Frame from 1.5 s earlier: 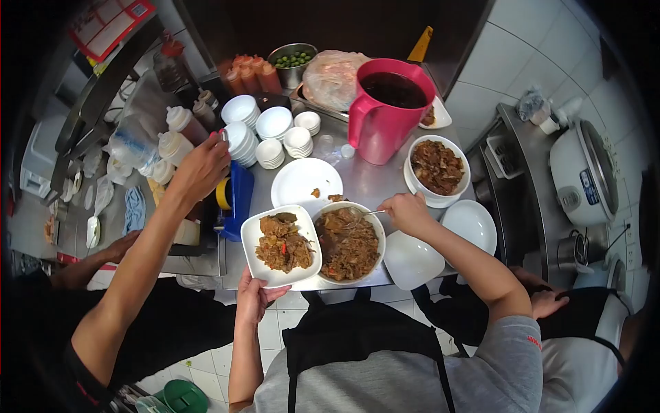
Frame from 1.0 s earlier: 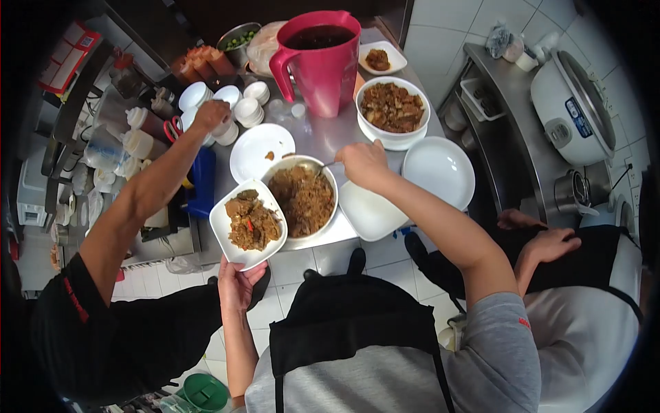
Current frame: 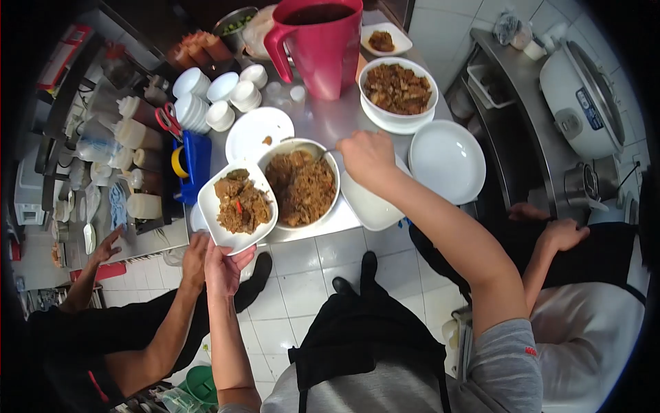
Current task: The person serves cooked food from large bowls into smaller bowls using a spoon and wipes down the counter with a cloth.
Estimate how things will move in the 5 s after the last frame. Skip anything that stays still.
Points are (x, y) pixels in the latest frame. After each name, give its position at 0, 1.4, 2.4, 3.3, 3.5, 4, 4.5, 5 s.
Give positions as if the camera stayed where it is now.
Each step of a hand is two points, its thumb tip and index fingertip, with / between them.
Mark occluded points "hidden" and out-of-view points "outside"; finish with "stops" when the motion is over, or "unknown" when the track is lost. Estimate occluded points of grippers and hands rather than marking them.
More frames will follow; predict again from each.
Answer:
square white bowl of stew: (238, 205) (219, 160) (203, 174) (203, 174) (204, 172) (227, 170) (245, 166) (213, 167)
metal serving spoon: (324, 153) (252, 110) (281, 143) (299, 155) (300, 159) (285, 138) (232, 145) (291, 135)
left hand: (228, 246)/(229, 226) (199, 195)/(205, 172) (186, 209)/(192, 191) (186, 212)/(191, 190) (187, 210)/(192, 188) (202, 206)/(209, 182) (216, 202)/(225, 173) (192, 204)/(194, 177)
right hand: (350, 153)/(350, 155) (291, 106)/(283, 104) (323, 137)/(309, 138) (324, 151)/(314, 153) (330, 158)/(321, 157) (322, 137)/(314, 135) (274, 139)/(262, 134) (329, 132)/(325, 132)

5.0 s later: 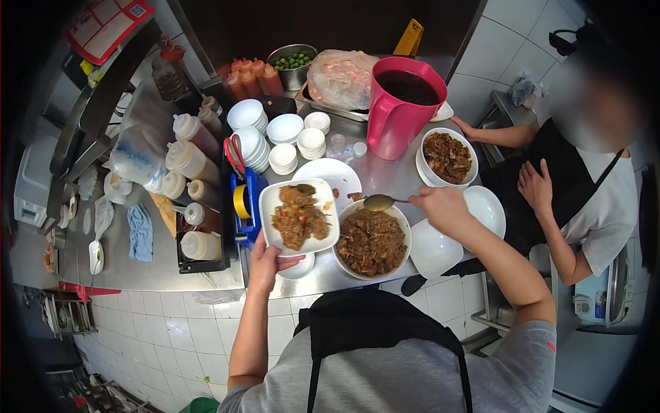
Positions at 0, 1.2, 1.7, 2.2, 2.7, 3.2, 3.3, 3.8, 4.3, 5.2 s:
square white bowl of stew: (299, 216) (311, 222) (328, 217) (287, 218) (279, 227) (279, 228) (278, 229) (283, 226) (306, 227) (280, 222)
metal serving spoon: (390, 201) (385, 205) (343, 199) (386, 198) (373, 203) (373, 207) (375, 206) (383, 208) (368, 198) (373, 215)
left hand: (277, 251)/(273, 223) (288, 254)/(287, 229) (303, 251)/(301, 222) (270, 254)/(269, 230) (264, 263)/(263, 242) (264, 265)/(262, 242) (263, 265)/(261, 243) (268, 262)/(267, 240) (283, 262)/(282, 235) (265, 258)/(263, 234)
right hand: (426, 206)/(420, 204) (419, 209)/(409, 205) (393, 207)/(374, 197) (418, 204)/(415, 202) (398, 198)/(392, 202) (394, 204)/(383, 206) (399, 200)/(387, 201) (410, 202)/(399, 204) (406, 196)/(393, 194) (398, 222)/(390, 219)

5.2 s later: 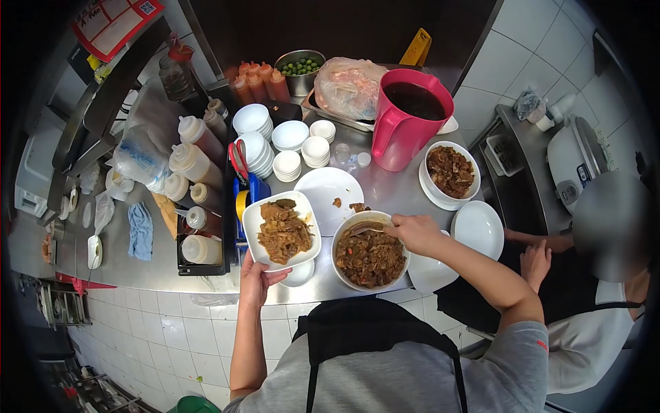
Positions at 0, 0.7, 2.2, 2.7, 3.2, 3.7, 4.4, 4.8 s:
square white bowl of stew: (282, 230) (280, 233) (279, 234) (281, 236) (279, 238) (297, 234) (334, 234) (326, 230)
metal serving spoon: (374, 227) (367, 249) (371, 250) (388, 222) (389, 229) (394, 228) (349, 214) (350, 208)
left hand: (265, 266)/(264, 241) (264, 268)/(262, 245) (264, 270)/(263, 248) (265, 271)/(266, 249) (262, 274)/(261, 249) (275, 267)/(276, 242) (306, 264)/(310, 237) (300, 261)/(303, 232)
right hand: (399, 235)/(391, 232) (403, 254)/(390, 248) (415, 253)/(396, 251) (413, 228)/(413, 227) (404, 232)/(396, 230) (419, 232)/(410, 228) (386, 217)/(375, 211) (396, 220)/(391, 213)

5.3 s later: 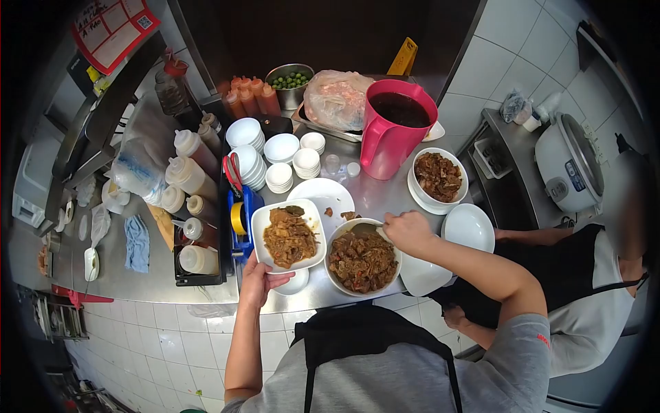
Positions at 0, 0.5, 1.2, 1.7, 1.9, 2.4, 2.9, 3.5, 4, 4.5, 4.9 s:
square white bowl of stew: (289, 235) (292, 242) (325, 235) (328, 232) (321, 225) (265, 277) (138, 319) (149, 261) (149, 256) stops
metal serving spoon: (375, 229) (380, 231) (353, 220) (360, 212) (391, 208) (366, 233) (369, 230) (353, 239) stops
left hand: (269, 269)/(269, 244) (272, 276)/(272, 252) (299, 265)/(301, 240) (305, 264)/(306, 236) (302, 264)/(296, 235) (246, 318)/(244, 286) (138, 349)/(137, 328) (152, 285)/(153, 275) (167, 324)/(177, 316) (291, 221)/(286, 214) (290, 226)/(285, 219)
right hand: (395, 233)/(397, 233) (403, 234)/(394, 233) (385, 221)/(378, 217) (404, 225)/(394, 217) (427, 217)/(420, 211) (399, 239)/(384, 235) (391, 238)/(379, 226) (297, 302)/(287, 296) (350, 225)/(347, 218) (352, 200)/(349, 201) (344, 194)/(340, 193)

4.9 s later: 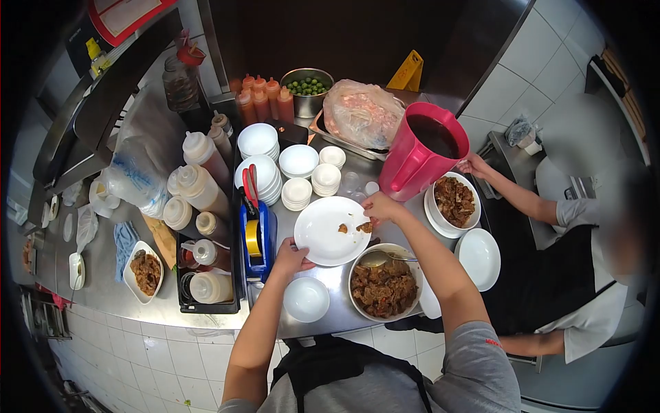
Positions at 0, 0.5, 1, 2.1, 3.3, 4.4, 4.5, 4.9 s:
square white bowl of stew: (143, 272) (143, 272) (143, 272) (143, 272) (143, 272) (139, 277) (131, 283) (82, 310)
round white plate with scraps: (332, 230) (320, 233) (297, 264) (288, 244) (321, 238) (312, 240) stops
left hand: (308, 248)/(300, 239) (285, 229)/(278, 218) (284, 236)/(290, 217) (264, 240)/(253, 224) (303, 245)/(296, 239) (140, 301)/(140, 289) (131, 308)/(133, 297) (80, 332)/(83, 318)
right hand: (364, 215)/(360, 214) (368, 236)/(366, 235) (331, 309)/(332, 296) (323, 337)/(323, 328) (325, 378)/(318, 363) (239, 378)/(236, 365) (218, 377)/(216, 365) (119, 278)/(120, 266)

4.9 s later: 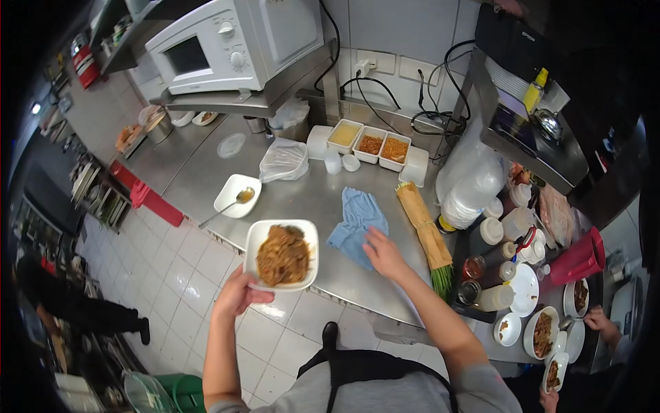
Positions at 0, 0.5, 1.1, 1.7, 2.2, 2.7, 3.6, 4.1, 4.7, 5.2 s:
square white bowl of stew: (282, 255) (243, 232) (344, 200) (345, 195) stops
blue cloth: (358, 225) (288, 233) (375, 273) (375, 273) (375, 273) (378, 263) (421, 325) (468, 382) (473, 338) (479, 331)
paper-wrapped green onion bundle: (426, 235) (426, 235) (426, 229) (422, 250) (249, 219) (209, 177) stops
left hand: (254, 279)/(261, 262) (215, 254)/(227, 243) (322, 213)/(327, 207) (340, 268)/(348, 247) (237, 204)/(246, 203) (199, 168)/(184, 154) (346, 291)/(358, 270) (443, 360)/(452, 338) (460, 361)/(468, 339) (445, 338)/(446, 315)
right hand: (363, 248)/(364, 235) (265, 231)/(265, 217) (416, 240)/(424, 225) (417, 275)/(436, 252) (337, 249)/(352, 216) (360, 258)/(369, 238) (428, 339)/(426, 327) (484, 386)/(485, 381) (488, 345)/(495, 336) (489, 345)/(491, 335)

